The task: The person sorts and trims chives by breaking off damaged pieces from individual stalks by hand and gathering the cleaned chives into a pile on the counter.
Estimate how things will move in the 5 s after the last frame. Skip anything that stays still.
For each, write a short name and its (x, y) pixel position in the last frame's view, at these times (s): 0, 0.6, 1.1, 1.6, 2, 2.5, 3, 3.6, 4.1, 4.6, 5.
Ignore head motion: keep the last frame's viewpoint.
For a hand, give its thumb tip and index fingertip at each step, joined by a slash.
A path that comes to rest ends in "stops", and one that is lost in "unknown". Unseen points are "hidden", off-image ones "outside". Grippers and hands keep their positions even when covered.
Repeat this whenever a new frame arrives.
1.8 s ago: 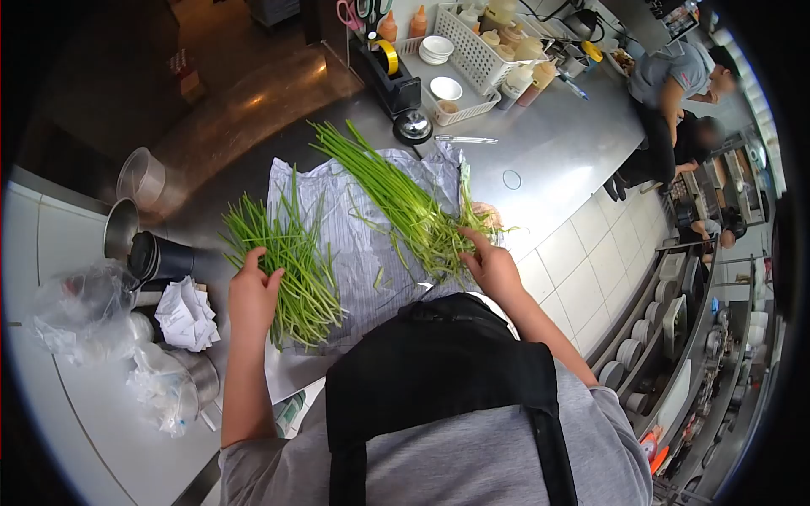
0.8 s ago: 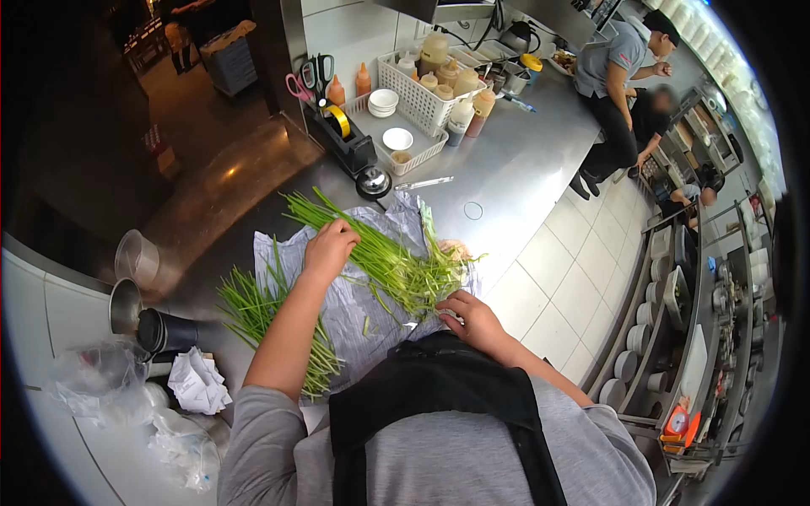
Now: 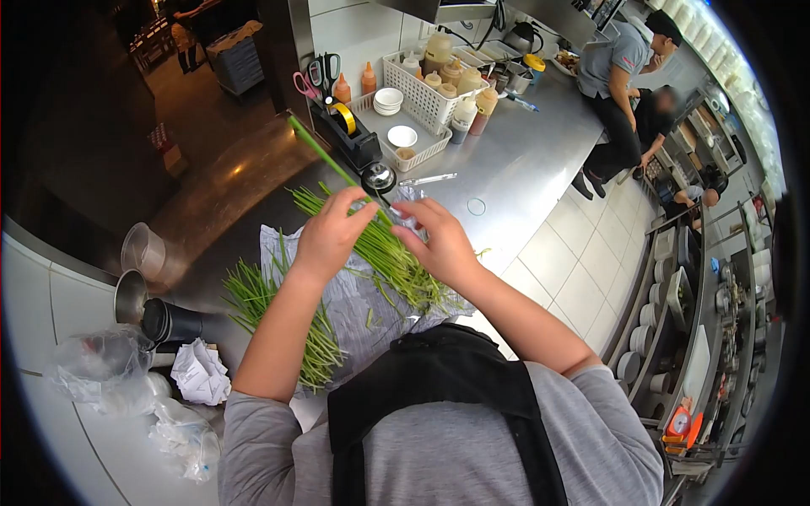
forked green chive stalk: (348, 177) (396, 223) (407, 232) (366, 231) (369, 235) (362, 222) (361, 243) (363, 226) (364, 208) (375, 256) (293, 293)
long chive stalk with pale base: hidden hidden hidden hidden hidden hidden (424, 204) (425, 193) (432, 221) (422, 233) (415, 244)
left hand: (364, 221)/(372, 206) (408, 243)/(407, 231) (410, 262)/(404, 245) (380, 247)/(382, 246) (373, 247)/(376, 244) (387, 252)/(389, 250) (382, 243)/(386, 246) (386, 231)/(352, 209) (381, 212)/(402, 219) (401, 258)/(416, 268) (303, 307)/(303, 295)
right hand: (402, 230)/(399, 210) (409, 229)/(403, 227) (431, 206)/(435, 193) (527, 195)/(533, 187) (444, 267)/(441, 260) (399, 249)/(400, 246) (422, 231)/(419, 231) (441, 240)/(437, 241) (444, 255)/(443, 254) (449, 214)/(427, 196) (428, 262)/(425, 265)

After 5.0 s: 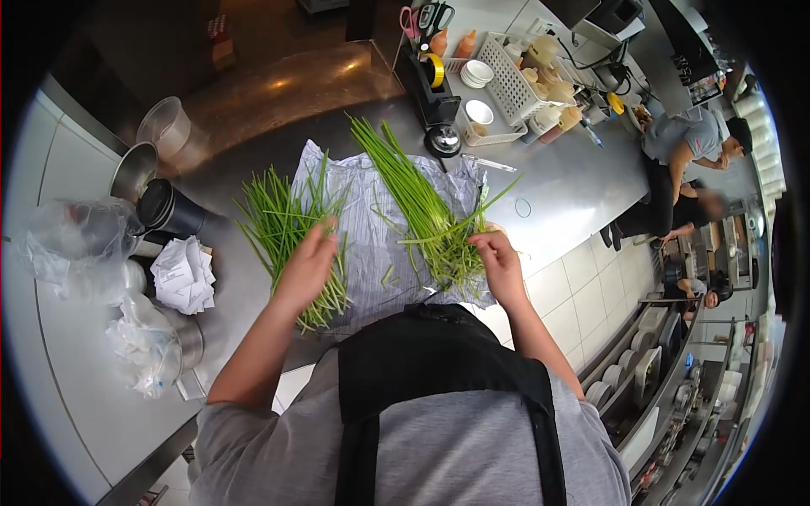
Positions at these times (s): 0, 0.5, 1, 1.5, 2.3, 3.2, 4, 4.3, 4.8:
long chive stalk with pale base: (468, 219) (468, 219) (481, 219) (465, 180) (442, 164) (469, 175) (495, 200) (509, 204) (511, 201)
left hand: (334, 241)/(336, 227) (383, 225)/(384, 209) (446, 244)/(443, 234) (455, 215)/(454, 217) (456, 203)/(458, 202) (455, 222)/(458, 207) (452, 207)/(455, 189) (435, 198)/(440, 183) (445, 216)/(453, 204)
right hand: (478, 243)/(472, 245) (483, 249)/(481, 245) (471, 260)/(469, 250) (453, 233)/(450, 226) (477, 220)/(467, 217) (467, 221)/(464, 217) (484, 216)/(479, 214) (499, 217)/(494, 216) (497, 219)/(492, 220)

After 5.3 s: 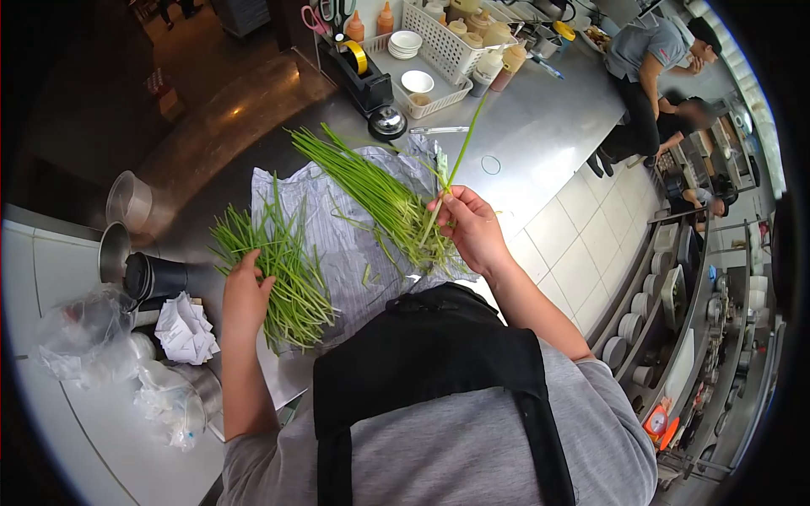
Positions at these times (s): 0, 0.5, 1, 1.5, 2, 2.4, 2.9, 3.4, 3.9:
long chive stalk with pale base: (456, 170) (462, 168) (485, 186) (466, 154) (433, 141) (420, 137) (405, 138) (399, 132) (396, 128)
left hand: (264, 276)/(256, 248) (332, 195)/(332, 185) (384, 203)/(390, 187) (471, 200)/(474, 197) (452, 191)/(455, 188) (442, 184)/(445, 179) (429, 173)/(430, 170) stops
right hand: (447, 195)/(441, 197) (459, 219)/(453, 219) (491, 212)/(480, 215) (475, 215)/(465, 215) (465, 227)/(452, 216) (459, 226)/(449, 226) (455, 229)/(448, 233) (458, 198)/(446, 206) (443, 212)/(435, 213)

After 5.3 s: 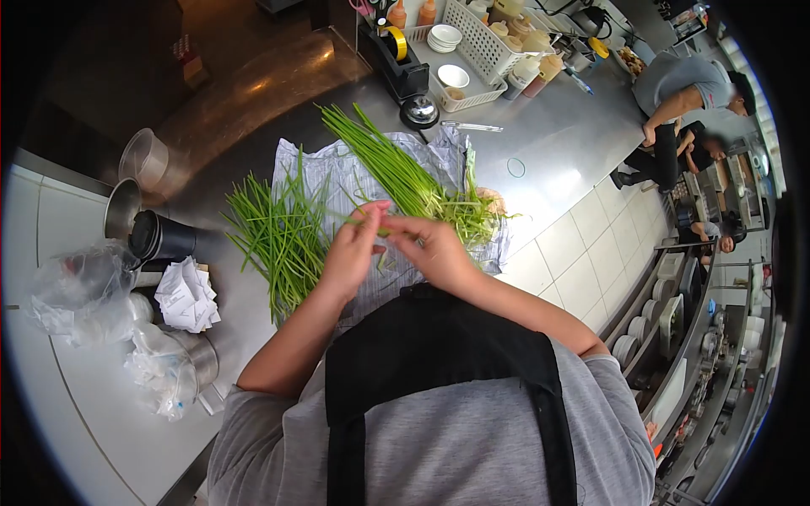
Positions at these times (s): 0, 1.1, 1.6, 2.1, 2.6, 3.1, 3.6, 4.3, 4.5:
thin wilted chive stalk: hidden (409, 149) (444, 164) (457, 174) (440, 162) (445, 171) (461, 200) (452, 208) (450, 203)
left hand: (383, 216)/(387, 212) (399, 199)/(401, 190) (418, 178)/(421, 176) (410, 182)/(402, 161) (445, 179)/(445, 180) (425, 144)/(428, 145) (422, 169)/(418, 148) (455, 179)/(459, 181) (439, 177)/(444, 188)
right hand: (396, 237)/(385, 218) (437, 177)/(435, 179) (454, 187)/(449, 189) (462, 186)/(456, 189) (457, 199)/(451, 193) (472, 215)/(467, 208) (501, 229)/(495, 223) (467, 234)/(459, 243) (480, 229)/(475, 235)

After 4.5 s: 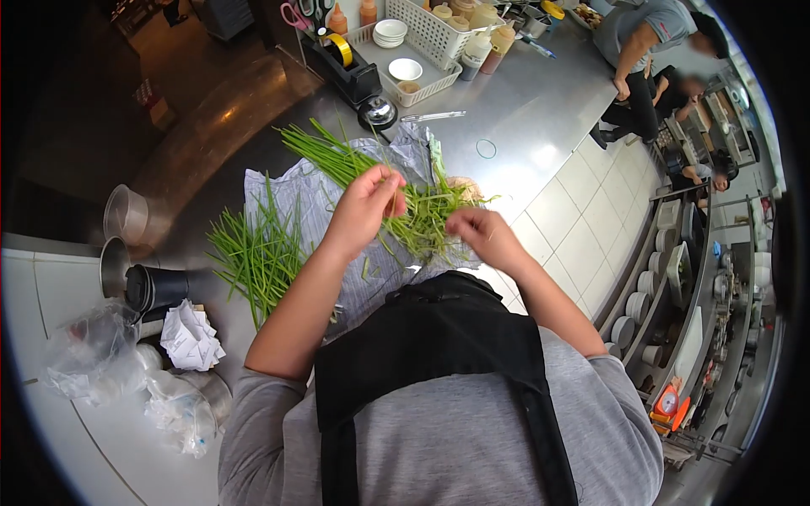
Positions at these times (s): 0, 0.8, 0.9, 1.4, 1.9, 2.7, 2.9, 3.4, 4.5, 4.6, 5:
thin chive stalk with dark tip: hidden hidden hidden hidden hidden (381, 200) (394, 177) (409, 174) (427, 189) (426, 190) (409, 186)
left hand: (397, 180)/(404, 189) (373, 295)/(378, 304) (369, 294)/(373, 303) (265, 250)/(260, 238) (356, 184)/(346, 183) (372, 200)/(376, 203) (375, 205)/(378, 208) (361, 213)/(355, 206) (318, 165)/(337, 153) (347, 169)/(368, 166) (404, 180)/(419, 185)
right hand: (452, 222)/(450, 228) (398, 265)/(381, 256) (392, 270)/(380, 263) (428, 203)/(427, 201) (437, 204)/(434, 195) (394, 211)/(392, 213) (405, 203)/(400, 207) (421, 202)/(418, 205) (440, 217)/(435, 222) (438, 219)/(433, 224) (441, 218)/(443, 220)

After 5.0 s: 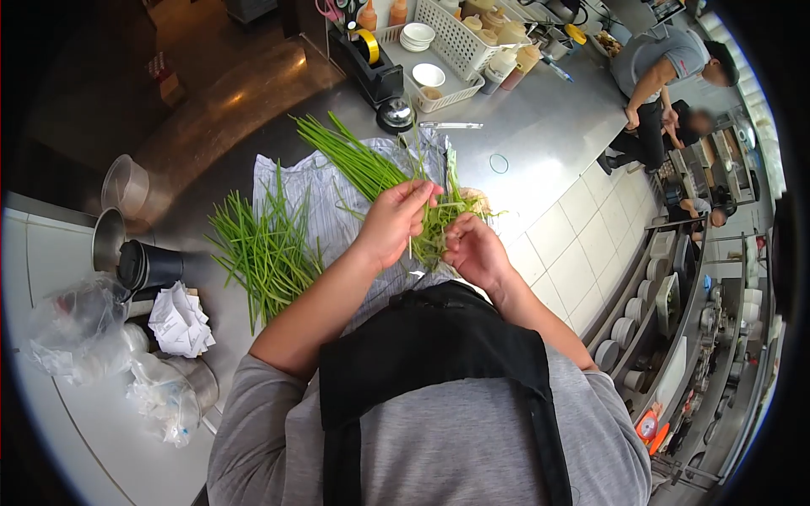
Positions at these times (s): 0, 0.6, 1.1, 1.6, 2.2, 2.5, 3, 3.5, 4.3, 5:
thin chive stalk with dark tip: (428, 192) (447, 206) (410, 243) (402, 249) (401, 257) (398, 258) (393, 226) (266, 235) hidden hidden
left hand: (426, 186)/(439, 192) (414, 215)/(429, 223) (408, 230)/(419, 242) (407, 240)/(411, 253) (407, 251)/(408, 261) (406, 252)/(407, 262) (383, 203)/(393, 200) (273, 233)/(264, 211) (314, 234)/(315, 223) (391, 187)/(403, 186)
right hand: (455, 227)/(457, 229) (481, 185)/(491, 178) (473, 167)/(467, 155) (463, 217)/(462, 207) (451, 233)/(446, 223) (452, 233)/(452, 227) (456, 229)/(454, 218) (448, 221)/(446, 207) (392, 232)/(381, 226) (411, 241)/(409, 235)

